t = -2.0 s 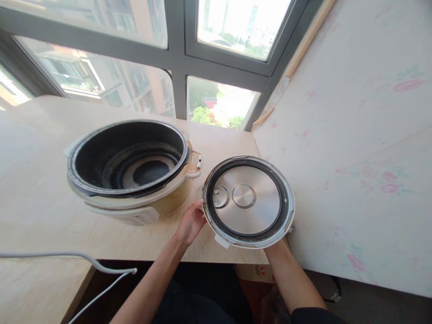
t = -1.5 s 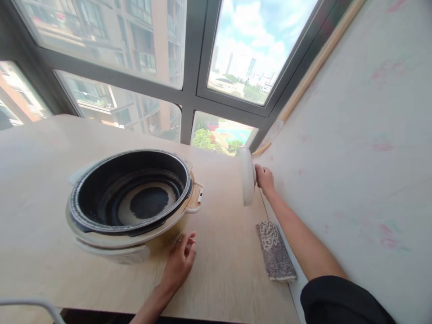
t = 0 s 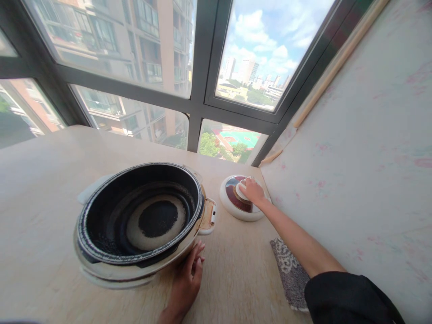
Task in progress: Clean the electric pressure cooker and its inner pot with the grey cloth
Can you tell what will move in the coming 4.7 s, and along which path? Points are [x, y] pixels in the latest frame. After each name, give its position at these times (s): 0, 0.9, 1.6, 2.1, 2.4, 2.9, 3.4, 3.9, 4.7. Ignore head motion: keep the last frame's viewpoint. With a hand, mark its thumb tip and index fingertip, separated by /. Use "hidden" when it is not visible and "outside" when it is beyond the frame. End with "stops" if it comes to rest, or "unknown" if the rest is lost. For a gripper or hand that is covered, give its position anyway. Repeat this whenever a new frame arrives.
grey patterned cloth: [291, 273] [291, 273] [284, 269] [285, 270] [285, 238] [264, 195] [268, 222] [273, 203] [259, 186]
left hand: [199, 260]/[202, 244] [200, 261]/[202, 246] [244, 221]/[246, 212] [245, 199]/[256, 191] [252, 193]/[256, 189] [255, 189]/[258, 188] [256, 194]/[257, 189] [262, 189]/[256, 188] [256, 201]/[251, 182]
right hand: [240, 185]/[245, 182] [255, 200]/[258, 190] [277, 256]/[280, 239] [272, 258]/[275, 238] [282, 223]/[288, 221] [259, 198]/[262, 195] [246, 212]/[241, 201] [265, 197]/[261, 193] [251, 181]/[249, 177]

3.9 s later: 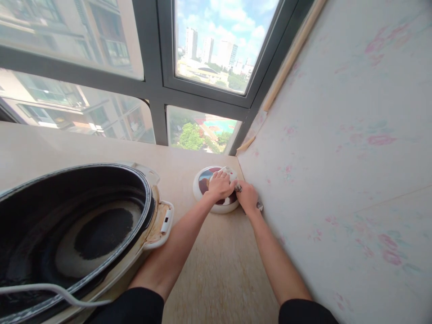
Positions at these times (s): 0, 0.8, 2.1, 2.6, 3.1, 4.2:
grey patterned cloth: [246, 193] [231, 178] [207, 168] [203, 175] [212, 190] [250, 219]
left hand: [235, 181]/[230, 179] [230, 193]/[224, 174] [228, 189]/[226, 178] unknown
right hand: [239, 188]/[236, 184] [225, 173]/[223, 168] [205, 174]/[199, 172] [201, 186]/[194, 188] [197, 194]/[195, 195] [243, 214]/[244, 204]

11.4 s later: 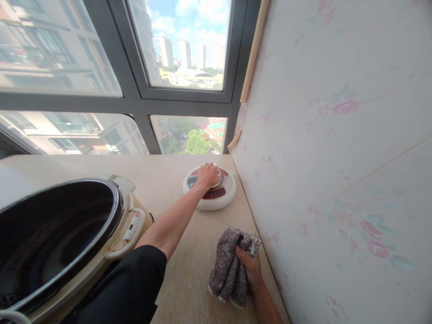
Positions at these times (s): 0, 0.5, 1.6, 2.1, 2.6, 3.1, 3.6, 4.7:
white and maroon pressure cooker lid: [209, 186] [211, 187] [200, 191] stops
grey patterned cloth: [232, 265] [232, 266] [236, 266] [252, 271] [248, 285] [255, 292] stops
black inner pot: [51, 241] [51, 241] [51, 241] [51, 241] [51, 241] [51, 241] [49, 248] [121, 255]
left hand: [220, 173]/[217, 172] [225, 176]/[218, 173] [172, 305]/[181, 295] outside outside outside outside unknown
right hand: [235, 245]/[234, 241] [236, 245]/[234, 242] [236, 244]/[242, 242] [245, 249]/[250, 242] [240, 268]/[250, 235] [112, 259]/[139, 226] [80, 216]/[98, 211] [197, 193]/[202, 165]

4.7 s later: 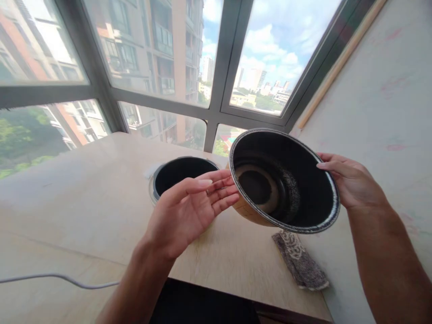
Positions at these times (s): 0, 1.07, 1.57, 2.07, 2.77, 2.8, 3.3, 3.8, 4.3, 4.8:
grey patterned cloth: [299, 260] [299, 260] [299, 260] [299, 260] [294, 253] [295, 254] [311, 294] [292, 263] [205, 200] [189, 164]
black inner pot: [281, 182] [267, 227] [261, 219] [260, 213] stops
left hand: [210, 180]/[228, 171] [225, 229]/[232, 216] [228, 222]/[233, 214] [230, 216]/[234, 210] [246, 242]/[250, 242] [248, 244]/[251, 244] [291, 294]/[284, 272] [328, 319]/[290, 248] [217, 200]/[207, 180] [196, 165]/[190, 158]
right hand: [314, 166]/[311, 156] [296, 220]/[294, 213] [284, 212]/[281, 206] [278, 205]/[278, 201] [291, 263]/[294, 241] [291, 263]/[294, 241] [302, 289]/[309, 288] [271, 288]/[292, 256] [241, 252]/[245, 196] [219, 174]/[223, 164]

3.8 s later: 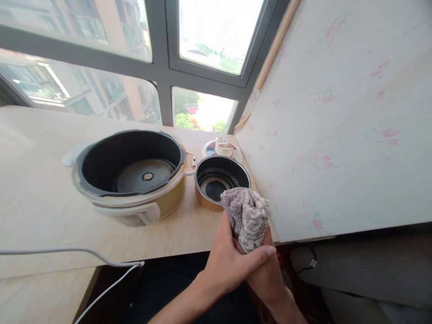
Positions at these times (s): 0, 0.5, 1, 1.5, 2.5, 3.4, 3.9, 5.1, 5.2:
grey patterned cloth: [246, 217] [90, 182] [123, 140] [160, 147] [130, 175] [144, 157] [164, 166] [145, 168] [143, 168]
left hand: [270, 250]/[246, 205] [152, 177]/[136, 155] [141, 142]/[130, 133] [173, 151]/[157, 142] [123, 192]/[151, 186] [142, 160]/[153, 150] [161, 168]/[174, 166] unknown
right hand: [232, 240]/[248, 211] [195, 224]/[192, 166] [174, 148]/[180, 137] [176, 144]/[177, 141] stops

